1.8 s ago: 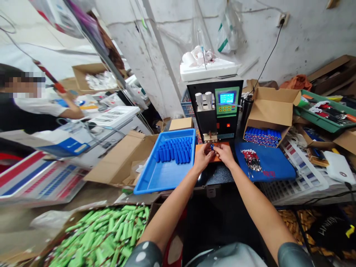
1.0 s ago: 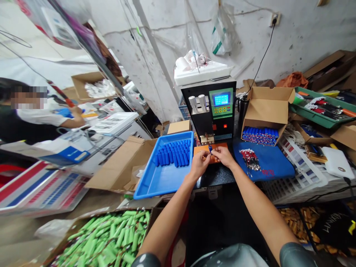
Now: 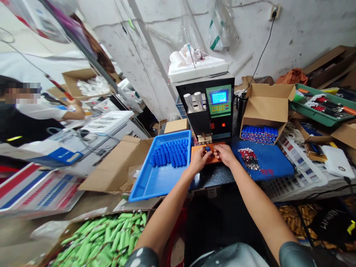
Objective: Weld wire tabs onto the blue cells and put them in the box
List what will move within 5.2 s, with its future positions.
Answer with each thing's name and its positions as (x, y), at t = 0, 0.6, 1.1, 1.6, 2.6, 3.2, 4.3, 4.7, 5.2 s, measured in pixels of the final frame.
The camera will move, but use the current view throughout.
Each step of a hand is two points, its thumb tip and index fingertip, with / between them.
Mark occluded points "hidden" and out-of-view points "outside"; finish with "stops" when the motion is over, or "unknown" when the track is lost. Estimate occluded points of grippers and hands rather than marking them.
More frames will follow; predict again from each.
left hand: (211, 152)/(210, 153) (210, 151)/(211, 149) (209, 152)/(210, 150) (209, 152)/(210, 150) (210, 153)/(210, 150) (215, 154)/(216, 150) (260, 132)/(263, 128) (261, 131)/(263, 129) (256, 135)/(257, 132)
right hand: (213, 145)/(216, 151) (208, 144)/(211, 147) (208, 144)/(210, 147) (208, 144)/(210, 148) (208, 144)/(209, 148) (257, 143)/(256, 148) (272, 150)/(268, 154) stops

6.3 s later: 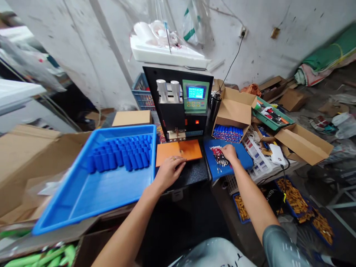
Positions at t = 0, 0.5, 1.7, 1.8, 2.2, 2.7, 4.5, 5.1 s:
blue cylindrical battery cell: hidden hidden hidden hidden hidden (114, 162) (180, 145) (179, 146)
thin wire lead with metal tabs: hidden (228, 143) (181, 159) (182, 161) (188, 162) (193, 162) hidden (181, 143)
left hand: (185, 163)/(187, 162) (185, 163)/(187, 161) (182, 160)/(182, 163) (180, 161)/(181, 165) (131, 165)/(122, 166) (123, 162)/(120, 159) (182, 149)/(182, 143) (182, 149)/(182, 143)
right hand: (222, 149)/(223, 154) (227, 141)/(228, 145) (184, 158)/(186, 160) (182, 159)/(185, 162) (189, 158)/(192, 160) (194, 159)/(196, 161) unknown

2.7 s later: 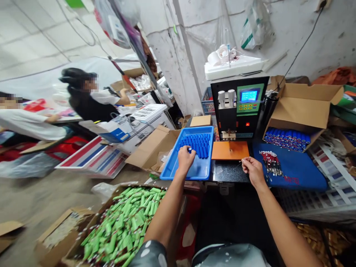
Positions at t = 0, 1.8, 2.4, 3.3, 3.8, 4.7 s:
blue cylindrical battery cell: (190, 150) (230, 145) stops
thin wire lead with metal tabs: (240, 162) hidden (231, 143) (232, 143) hidden hidden
left hand: (194, 150)/(192, 149) (231, 148)/(232, 143) (232, 148)/(232, 143) (232, 148)/(232, 145) (225, 153)/(223, 151) (229, 153)/(231, 151)

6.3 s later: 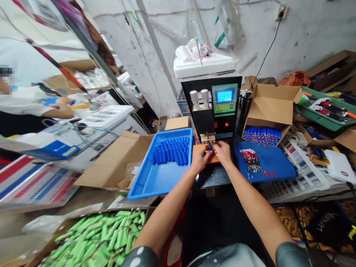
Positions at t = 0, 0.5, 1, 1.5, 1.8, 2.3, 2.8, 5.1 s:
blue cylindrical battery cell: (210, 148) (209, 147) (209, 148) (210, 149) (211, 150) (252, 137) hidden hidden
left hand: (211, 151)/(212, 148) (211, 151)/(212, 147) (211, 151)/(212, 148) (212, 153)/(212, 151) (214, 155)/(214, 153) (253, 140)/(253, 135) (260, 133)/(263, 129) (218, 168)/(219, 164)

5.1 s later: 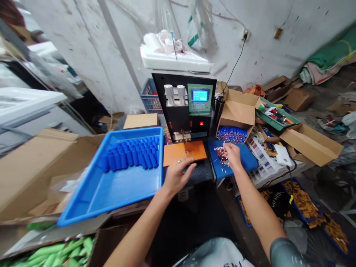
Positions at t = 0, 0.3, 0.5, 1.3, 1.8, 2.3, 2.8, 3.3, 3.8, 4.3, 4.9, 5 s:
blue cylindrical battery cell: hidden hidden hidden hidden (138, 161) (179, 150) (186, 147) stops
thin wire lead with metal tabs: (223, 147) (203, 156) (200, 159) (195, 162) (196, 164) (202, 160) (198, 147) (188, 143) (187, 143) (186, 143) hidden hidden
left hand: (195, 165)/(196, 161) (202, 163)/(203, 160) (198, 164)/(199, 163) (155, 160)/(152, 161) (145, 161)/(138, 162) (183, 152)/(181, 150) (189, 149)/(187, 146) stops
right hand: (223, 143)/(224, 148) (203, 151)/(203, 156) (200, 152)/(202, 158) (195, 161)/(197, 163) (198, 161)/(200, 164) (203, 158)/(204, 161) (199, 146)/(199, 148) (188, 142)/(187, 144) (186, 142)/(186, 145) (186, 142)/(186, 145) (189, 144)/(189, 146) (188, 146)/(190, 149)

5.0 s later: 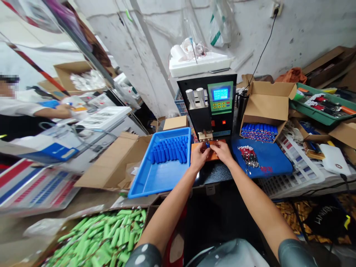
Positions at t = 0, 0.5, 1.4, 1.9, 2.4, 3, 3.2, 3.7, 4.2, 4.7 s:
blue cylindrical battery cell: (208, 145) (209, 147) (209, 146) (209, 148) (207, 146) (207, 145) (207, 146) (207, 146) (207, 147) (224, 144)
left hand: (211, 148)/(210, 145) (207, 157)/(207, 158) (209, 157)/(214, 148) (211, 151)/(211, 149) (210, 149)/(210, 148) (209, 149)/(210, 145) (209, 149)/(210, 145) (209, 149)/(210, 145) (210, 151)/(211, 147) (223, 149)/(223, 143)
right hand: (210, 145)/(212, 148) (211, 145)/(213, 150) (214, 147)/(217, 151) (214, 143)/(217, 147) (210, 142)/(211, 146) (208, 142)/(210, 146) (209, 142)/(210, 146) (208, 142)/(209, 146) (208, 143)/(211, 147) (272, 144)/(270, 148)

